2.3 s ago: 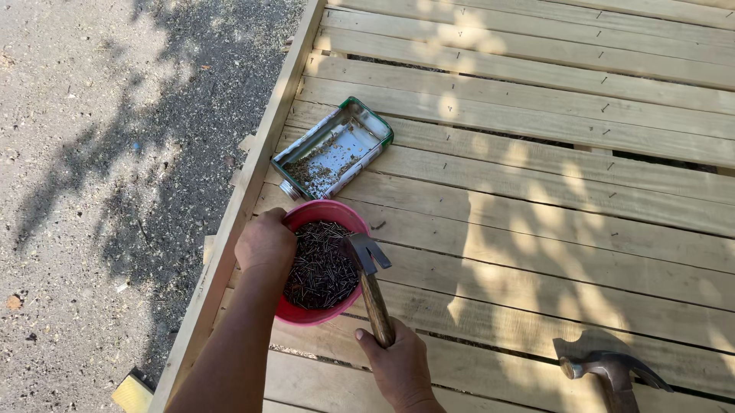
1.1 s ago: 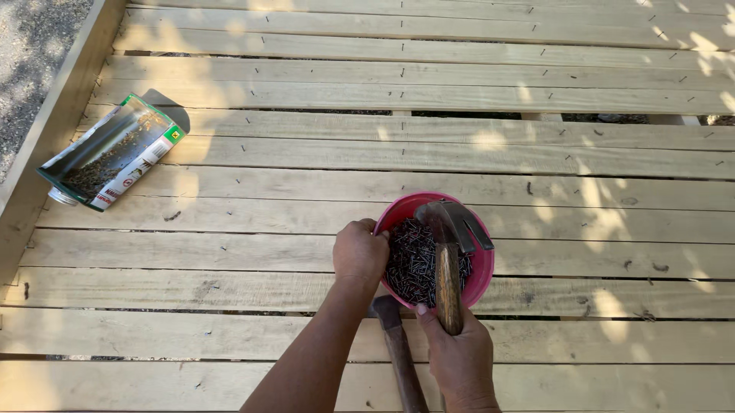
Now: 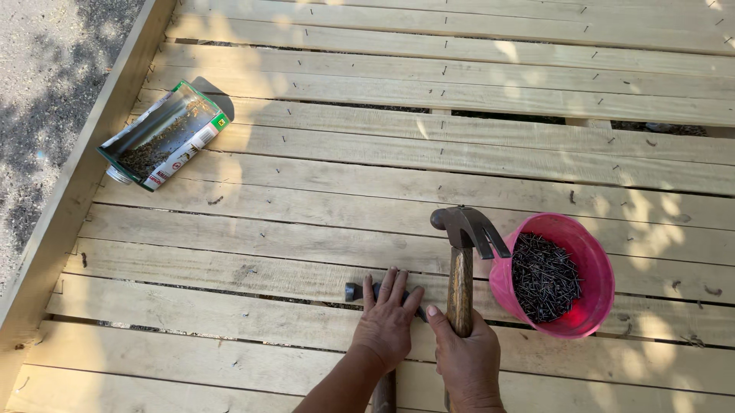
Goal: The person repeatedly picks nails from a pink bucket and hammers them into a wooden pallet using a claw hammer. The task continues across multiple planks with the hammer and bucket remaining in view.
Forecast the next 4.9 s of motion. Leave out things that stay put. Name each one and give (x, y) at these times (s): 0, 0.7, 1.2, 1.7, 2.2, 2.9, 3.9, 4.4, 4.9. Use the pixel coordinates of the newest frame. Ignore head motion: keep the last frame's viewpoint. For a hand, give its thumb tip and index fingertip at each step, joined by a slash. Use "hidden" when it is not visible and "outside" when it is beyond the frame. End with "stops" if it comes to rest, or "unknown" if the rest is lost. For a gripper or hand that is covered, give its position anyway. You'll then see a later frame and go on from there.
claw hammer with light wooden handle: (461, 287) (528, 305) (576, 336) (579, 344) (579, 344) (552, 315) (522, 268) (466, 248) (467, 249)
claw hammer with long dark handle: (385, 379) (273, 310) stops
small metal nail: hidden hidden hidden hidden hidden (538, 253) (413, 203) (426, 215) (431, 217)
left hand: (404, 323)/(418, 288) (427, 254)/(442, 217) (533, 283)/(532, 268) (532, 293)/(540, 287) (537, 281)/(543, 279) (533, 260)/(537, 254) (410, 201)/(417, 198) (424, 215)/(426, 212) (428, 217)/(430, 214)
right hand: (430, 307)/(441, 328) (487, 318)/(494, 341) (537, 345)/(552, 374) (544, 358)/(561, 387) (547, 366)/(562, 391) (516, 331)/(526, 353) (487, 284)/(501, 287) (449, 273)/(457, 281) (449, 272)/(457, 283)

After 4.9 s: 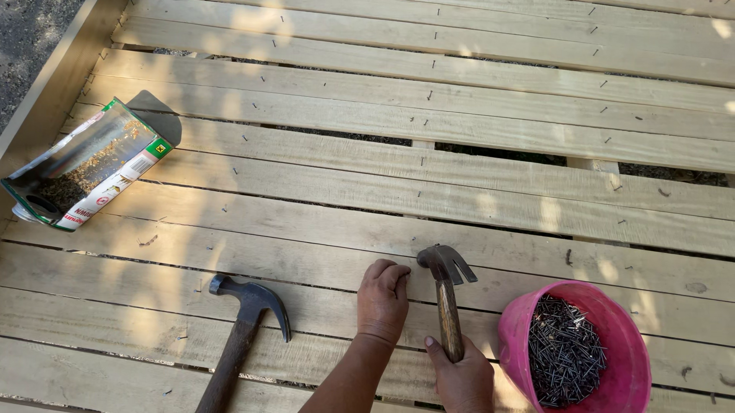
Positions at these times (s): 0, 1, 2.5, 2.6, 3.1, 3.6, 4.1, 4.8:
claw hammer with light wooden handle: (448, 311) (450, 321) (450, 323) (450, 331) (446, 322) (462, 328) (452, 325) (461, 329)
left hand: (404, 274)/(406, 271) (412, 275)/(410, 273) (384, 285)/(390, 278) (384, 285)/(390, 279) (384, 287)/(389, 281) (424, 275)/(429, 264) (560, 385)/(555, 363) (582, 373)/(599, 359)
right hand: (425, 339)/(435, 350) (429, 354)/(443, 359) (434, 357)/(453, 364) (435, 365)/(454, 365) (432, 352)/(447, 360) (436, 353)/(446, 371) (435, 351)/(447, 369) (435, 351)/(451, 374)

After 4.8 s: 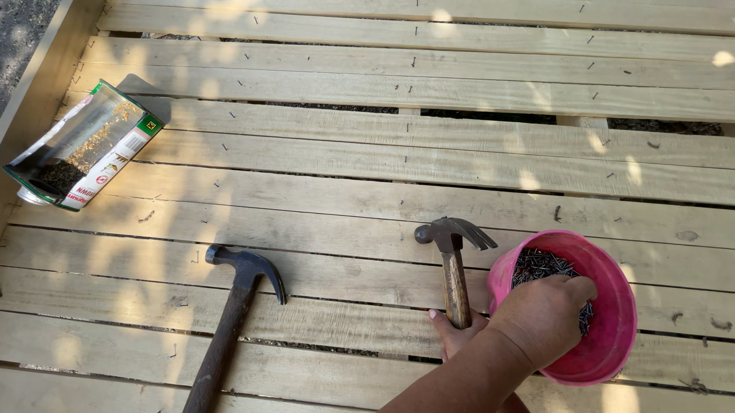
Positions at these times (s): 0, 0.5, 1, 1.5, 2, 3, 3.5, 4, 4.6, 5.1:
claw hammer with light wooden handle: (456, 290) (460, 237) (468, 299) (468, 306) (464, 325) (463, 332) (446, 328) (438, 321) (457, 310) (477, 333)
small metal nail: hidden (503, 266) (386, 266) (398, 280) (402, 280) hidden hidden hidden (397, 288) hidden
left hand: (570, 318)/(586, 305) (493, 270)/(502, 259) (385, 262)/(387, 260) (397, 277)/(397, 276) (400, 282)/(401, 279) (388, 288)/(389, 284) (380, 296)/(383, 292) (378, 293)/(381, 292) (376, 287)/(379, 286) (556, 297)/(569, 286)
right hand: (431, 312)/(447, 333) (443, 312)/(450, 327) (438, 312)/(451, 328) (442, 336)/(456, 350) (447, 361)/(463, 361) (437, 361)/(454, 360) (432, 362)/(447, 355) (423, 359)/(436, 366) (437, 343)/(452, 351) (466, 356)/(480, 339)

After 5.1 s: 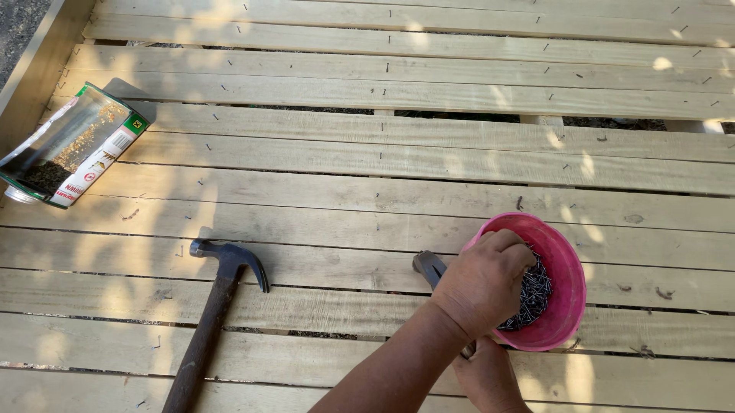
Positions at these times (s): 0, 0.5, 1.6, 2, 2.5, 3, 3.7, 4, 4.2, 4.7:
claw hammer with light wooden handle: (455, 319) (449, 312) (457, 329) (448, 331) (442, 334) (441, 333) (423, 347) (414, 346) (426, 341) (425, 340)
small metal nail: hidden hidden (347, 271) (356, 310) (372, 305) (371, 304) (375, 302) (370, 303) hidden hidden
left hand: (515, 274)/(526, 264) (512, 312)/(507, 295) (349, 266)/(352, 256) (355, 305)/(356, 301) (373, 301)/(371, 301) (370, 302)/(370, 304) (373, 306)/(373, 306) (364, 310)/(366, 303) (349, 315)/(350, 315) (347, 311)/(349, 312)
right hand: (445, 341)/(458, 325) (461, 362)/(474, 349) (453, 365)/(469, 358) (431, 365)/(446, 376) (425, 370)/(442, 385) (426, 373)/(443, 382) (410, 386)/(426, 380) (404, 386)/(421, 385) (405, 379)/(422, 382) (405, 379)/(425, 387)

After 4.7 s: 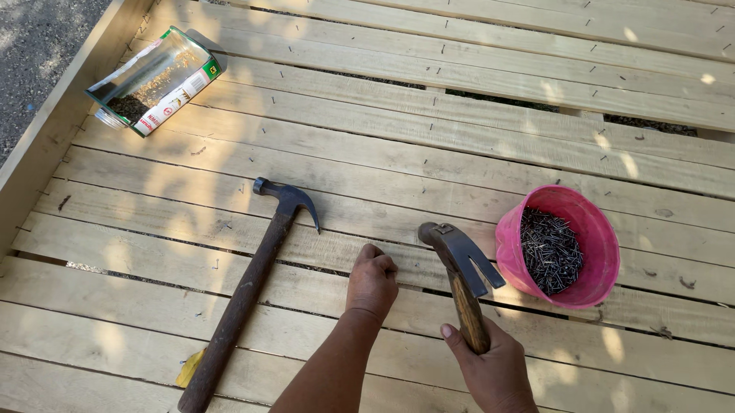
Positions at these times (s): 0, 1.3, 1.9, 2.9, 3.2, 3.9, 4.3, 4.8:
claw hammer with light wooden handle: (465, 302) (580, 292) (608, 309) (561, 312) (561, 312) (515, 373) (464, 365) (461, 366)
small metal nail: hidden hidden hidden (510, 260) (507, 265) (394, 293) (399, 294) (402, 298)
left hand: (393, 268)/(395, 269) (447, 264)/(451, 257) (527, 279)/(517, 254) (505, 265)/(513, 257) (502, 269)/(508, 257) (394, 291)/(393, 289) (400, 292)/(399, 290) (402, 300)/(400, 300)
right hand: (444, 333)/(460, 346) (544, 305)/(551, 328) (569, 314)/(565, 334) (534, 321)/(543, 350) (535, 322)/(545, 352) (473, 377)/(476, 402) (437, 396)/(450, 412) (436, 394)/(458, 394)

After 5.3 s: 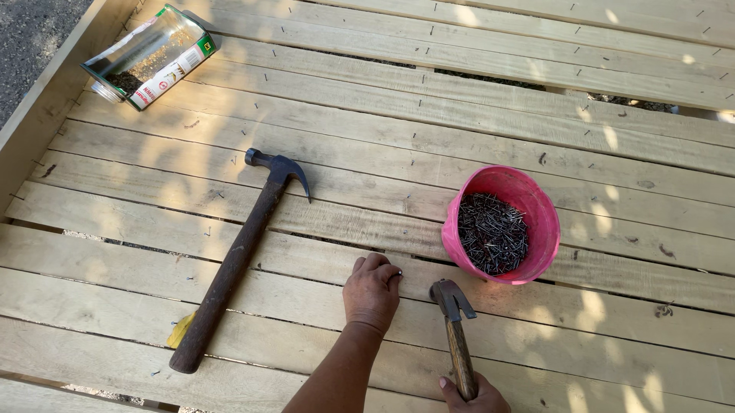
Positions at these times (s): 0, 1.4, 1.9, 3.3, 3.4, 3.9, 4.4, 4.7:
claw hammer with light wooden handle: (457, 344) (430, 319) (434, 322) (456, 337) (456, 337) (447, 321) stops
small metal nail: hidden hidden hidden hidden hidden (489, 235) (486, 230) (461, 221)
left hand: (399, 274)/(398, 276) (382, 274)/(381, 274) (382, 272)/(381, 273) (491, 253)/(489, 251) (486, 248)/(488, 247) (490, 242)/(491, 236) (478, 229)/(486, 222) (461, 225)/(462, 217)
right hand: (438, 373)/(458, 371) (416, 354)/(431, 356) (421, 354)/(437, 354) (447, 348)/(457, 343) (448, 348)/(456, 347) (448, 346)/(459, 354) (449, 345)/(459, 347) (450, 343)/(461, 347)

